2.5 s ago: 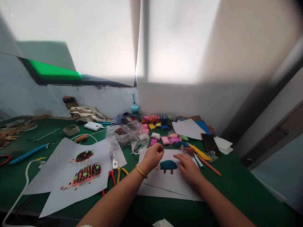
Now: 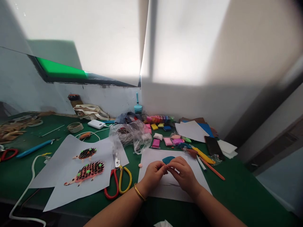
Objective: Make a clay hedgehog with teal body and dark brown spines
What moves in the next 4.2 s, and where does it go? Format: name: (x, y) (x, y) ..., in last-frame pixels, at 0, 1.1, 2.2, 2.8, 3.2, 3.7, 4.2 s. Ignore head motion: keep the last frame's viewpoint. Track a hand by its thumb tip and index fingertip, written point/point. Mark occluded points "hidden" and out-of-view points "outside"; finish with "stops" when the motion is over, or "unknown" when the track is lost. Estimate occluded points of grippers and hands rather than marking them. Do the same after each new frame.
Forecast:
small dark brown clay piece: hidden hidden (179, 158) (173, 163) (168, 167) (169, 168) hidden
left hand: (168, 166)/(168, 171) (168, 167)/(168, 174) (164, 162)/(164, 159) (171, 169)/(173, 168) (165, 164)/(166, 169) (167, 166)/(166, 171) (168, 166)/(167, 172)
right hand: (169, 167)/(166, 167) (170, 167)/(171, 171) (179, 158)/(177, 162) (172, 167)/(169, 171) (173, 167)/(171, 169) (172, 170)/(169, 168) (171, 171)/(168, 168)

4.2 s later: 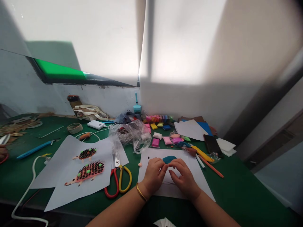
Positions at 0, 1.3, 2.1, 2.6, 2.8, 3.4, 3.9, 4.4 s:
right hand: (170, 170)/(168, 167) (171, 168)/(168, 167) (176, 167)/(170, 164) stops

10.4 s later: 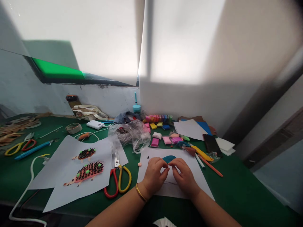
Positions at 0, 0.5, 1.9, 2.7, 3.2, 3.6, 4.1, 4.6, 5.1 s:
right hand: (174, 167)/(169, 166) (173, 166)/(169, 166) (173, 166)/(168, 166) (170, 171)/(167, 167) (171, 169)/(167, 167) (169, 170)/(167, 167) (168, 170)/(167, 168) (170, 168)/(168, 168) (171, 168)/(169, 167)

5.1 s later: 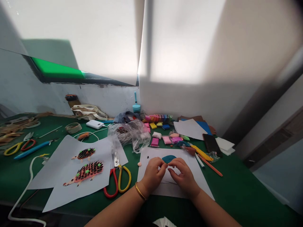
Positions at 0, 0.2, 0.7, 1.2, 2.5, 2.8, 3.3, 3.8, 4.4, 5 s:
small dark brown clay piece: (168, 167) (168, 166) (168, 166) hidden (169, 167) (169, 167) (172, 168) (178, 175) hidden hidden
left hand: (165, 164)/(165, 169) (166, 166)/(166, 168) (167, 165)/(167, 167) (168, 166)/(169, 170) (166, 169)/(167, 170) (168, 166)/(168, 169) (166, 167)/(168, 170) (170, 188)/(170, 186) stops
right hand: (170, 168)/(168, 167) (170, 168)/(168, 167) (171, 168)/(168, 166) (169, 168)/(167, 167) (171, 168)/(170, 169) (171, 167)/(169, 168) (173, 170)/(172, 171) (185, 176)/(178, 170) (187, 183)/(176, 174) (184, 184)/(177, 178)

